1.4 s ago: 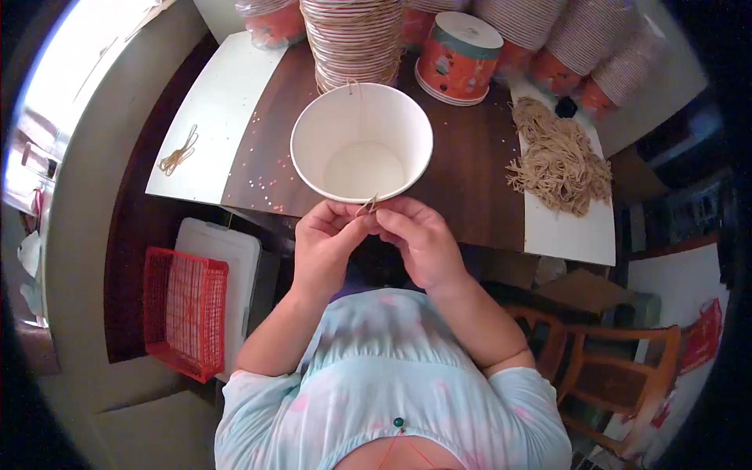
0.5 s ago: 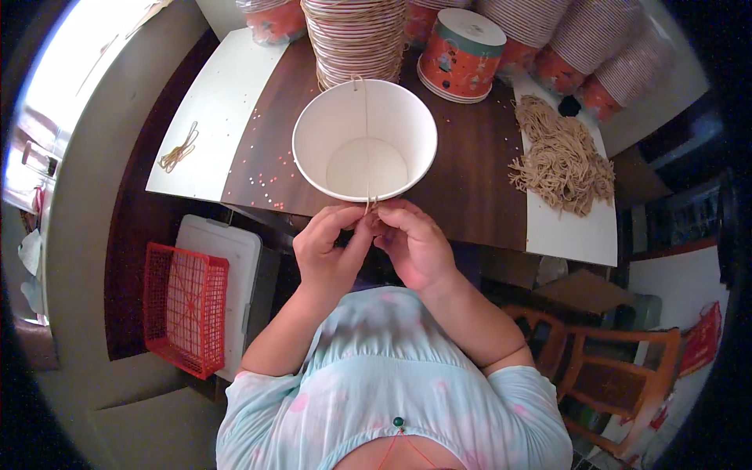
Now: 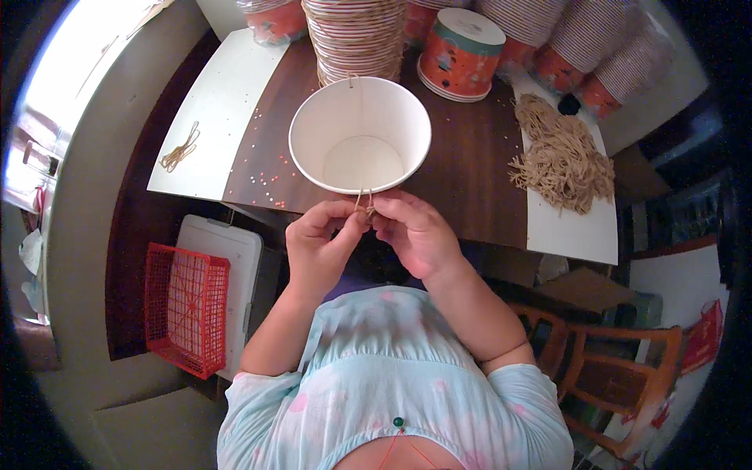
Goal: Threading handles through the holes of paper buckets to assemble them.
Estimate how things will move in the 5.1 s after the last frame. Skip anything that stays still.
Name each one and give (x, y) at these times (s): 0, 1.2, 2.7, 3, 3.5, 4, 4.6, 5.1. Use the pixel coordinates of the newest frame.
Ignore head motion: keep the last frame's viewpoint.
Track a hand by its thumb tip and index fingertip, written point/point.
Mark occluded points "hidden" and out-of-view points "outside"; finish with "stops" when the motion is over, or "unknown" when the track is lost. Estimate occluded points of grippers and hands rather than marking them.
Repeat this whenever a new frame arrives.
orange paper bucket with white inside: (360, 136) (360, 135) (375, 144) stops
tan twine handle: (365, 204) (366, 209) (386, 218) (379, 214) (372, 215) (364, 212) (372, 206) (372, 202)
left hand: (358, 215)/(361, 208) (361, 220)/(359, 211) (350, 217)/(350, 226) (330, 208)/(339, 222) (346, 231)/(343, 230) (341, 226)/(342, 216) (323, 221)/(328, 199) (327, 208)/(330, 191)
right hand: (386, 193)/(373, 201) (379, 218)/(385, 205) (406, 215)/(408, 212) (402, 225)/(403, 220) (397, 209)/(411, 214) (387, 207)/(369, 188) (391, 206)/(392, 194) (396, 209)/(402, 199)

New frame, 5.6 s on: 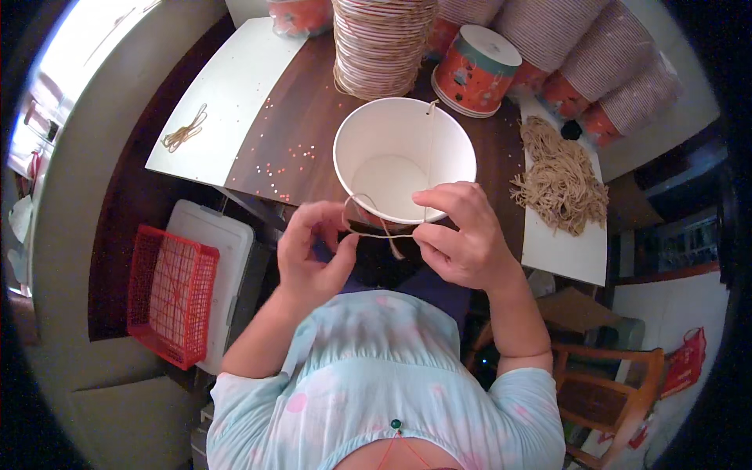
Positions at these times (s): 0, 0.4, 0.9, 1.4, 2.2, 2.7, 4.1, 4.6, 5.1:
orange paper bucket with white inside: (404, 161) (405, 162) (405, 163) (405, 163) (402, 161) (406, 164) (407, 175) (386, 161) (359, 154)
tan twine handle: (388, 236) (391, 235) (391, 231) (365, 223) (388, 215) (405, 214) (364, 237) (373, 227) (365, 218)
left hand: (354, 236)/(342, 207) (358, 239)/(341, 213) (375, 232)/(373, 227) (347, 238)/(349, 237) (327, 207)/(349, 209) (383, 222)/(390, 206) (353, 241)/(350, 242) (366, 240)/(363, 232) (357, 233)/(351, 227)
right hand: (425, 240)/(427, 233) (428, 237)/(431, 229) (451, 208)/(459, 204) (428, 188)/(415, 158) (426, 202)/(432, 201) (434, 212)/(431, 201) (388, 259)/(397, 261) (401, 235)/(405, 236) (389, 213)/(382, 215)

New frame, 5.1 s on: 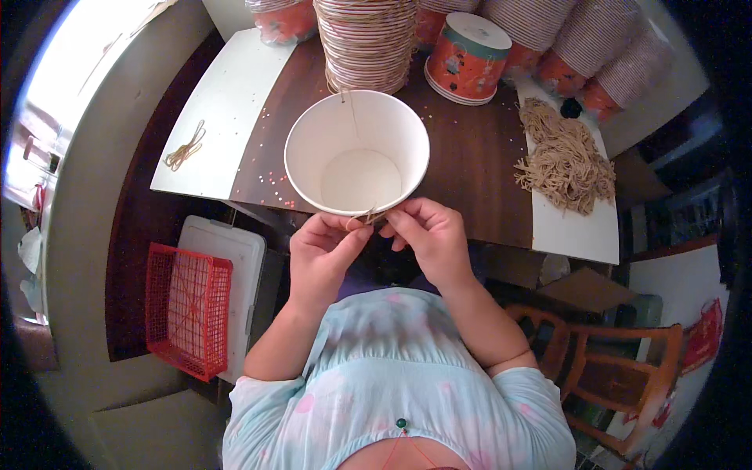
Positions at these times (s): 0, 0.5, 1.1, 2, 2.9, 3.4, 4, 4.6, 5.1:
orange paper bucket with white inside: (357, 154) (377, 138) (409, 136) (368, 138) (361, 140) (361, 139) (360, 137) (357, 137) (348, 137)
tan twine handle: (370, 217) (379, 202) (385, 198) (371, 204) (367, 205) (367, 208) (361, 209) stops
left hand: (363, 233)/(357, 228) (375, 211)/(371, 205) (376, 208)/(370, 203) (367, 214)/(362, 207) (369, 221)/(365, 209) (364, 224)/(362, 216) (357, 218)/(359, 213) (349, 211)/(353, 208) (351, 211)/(355, 208)
right hand: (393, 210)/(387, 213) (401, 211)/(399, 206) (406, 208)/(405, 201) (388, 213)/(377, 206) (387, 206)/(374, 204) (390, 195)/(380, 199) (375, 201)/(361, 205) (389, 191)/(384, 193) (380, 211)/(383, 200)

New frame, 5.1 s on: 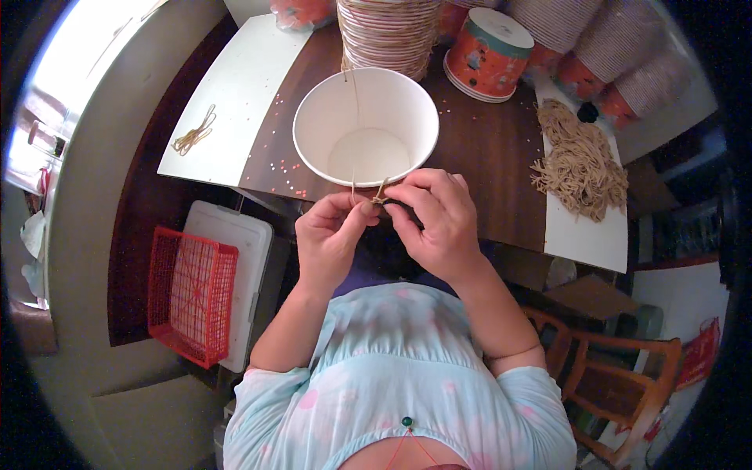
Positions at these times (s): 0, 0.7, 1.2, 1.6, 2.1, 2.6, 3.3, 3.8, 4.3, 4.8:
left hand: (365, 204)/(370, 201) (367, 202)/(370, 199) (380, 205)/(377, 186) (376, 199)/(381, 193) (366, 195)/(375, 189) (369, 197)/(377, 192) (371, 205)/(371, 199) (364, 202)/(362, 200) stops
right hand: (395, 206)/(399, 195) (401, 211)/(403, 203) (402, 212)/(401, 203) (401, 210)/(403, 203) (405, 208)/(405, 202) (411, 201)/(414, 198) (393, 211)/(397, 189) (382, 204)/(385, 193) (389, 206)/(394, 194) (390, 205)/(394, 195)

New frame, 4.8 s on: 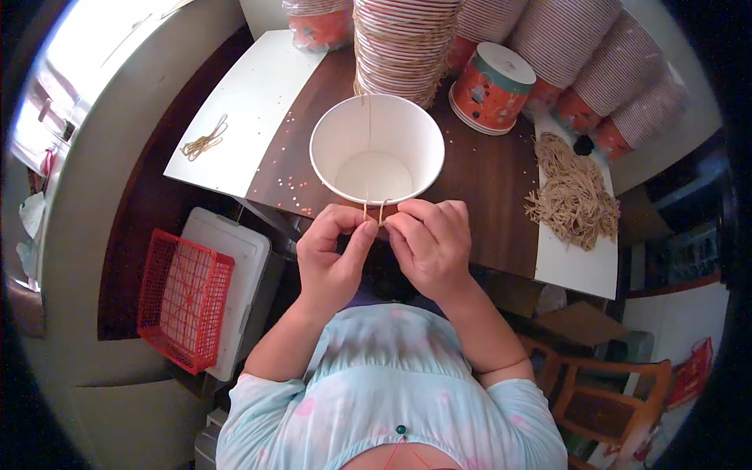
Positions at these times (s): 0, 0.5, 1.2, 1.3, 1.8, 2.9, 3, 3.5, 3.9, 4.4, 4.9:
orange paper bucket with white inside: (376, 150) (377, 150) (375, 149) (375, 149) (376, 145) (377, 152) (377, 151) (382, 143) (393, 143) (399, 141) (380, 146)
tan twine handle: (375, 216) (376, 214) (376, 205) (378, 203) (377, 187) (356, 173) (354, 171) (348, 163) (344, 155) (338, 156) (355, 183)
left hand: (370, 224)/(368, 224) (379, 228)/(373, 223) (376, 216)/(372, 217) (379, 216)/(374, 217) (380, 213)/(377, 213) (354, 187)/(362, 187) (349, 183)/(356, 182) (336, 177)/(346, 181) (326, 162)/(332, 170) (323, 165)/(327, 174) (340, 181)/(343, 183)
right hand: (391, 228)/(396, 218) (383, 230)/(390, 217) (385, 229)/(392, 223) (384, 229)/(392, 222) (388, 226)/(397, 218) (386, 217)/(394, 211) (386, 215)/(393, 209) (395, 210)/(395, 205) (390, 210)/(391, 205) (386, 199)/(389, 193) (418, 134)/(428, 93)

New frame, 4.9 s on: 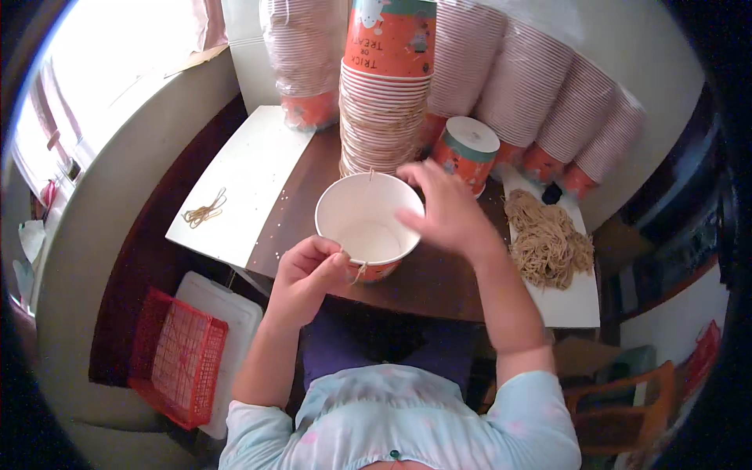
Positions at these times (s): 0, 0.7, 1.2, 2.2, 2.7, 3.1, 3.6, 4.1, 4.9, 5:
orange paper bucket with white inside: (369, 223) (364, 148) outside (387, 38) stops
tan twine handle: (350, 256) (445, 221) (426, 50) hidden hidden hidden hidden hidden hidden hidden
orange paper bucket with white inside: (466, 153) (466, 153) (466, 153) (473, 147) (474, 150) (481, 162) (492, 162) (560, 129) (465, 244) (465, 252)
short stack of orange paper buckets: (458, 197) (458, 197) (458, 197) (458, 197) (451, 186) (457, 197) (469, 204) (468, 161) (479, 153) (479, 153)
left hand: (337, 255)/(340, 256) (321, 206)/(266, 132) outside (414, 186)/(401, 143) (443, 191)/(433, 189) (447, 185)/(449, 183) (456, 190)/(457, 189) (442, 179)/(442, 177) (416, 220)/(419, 199) (412, 225)/(415, 205)
right hand: (401, 211)/(408, 174) (467, 191)/(454, 128) outside (479, 152)/(487, 138) (493, 154)/(499, 144) (497, 154)/(506, 147) (497, 148)/(507, 140) (587, 140)/(591, 144) (523, 246)/(508, 234) (540, 247)/(525, 222)

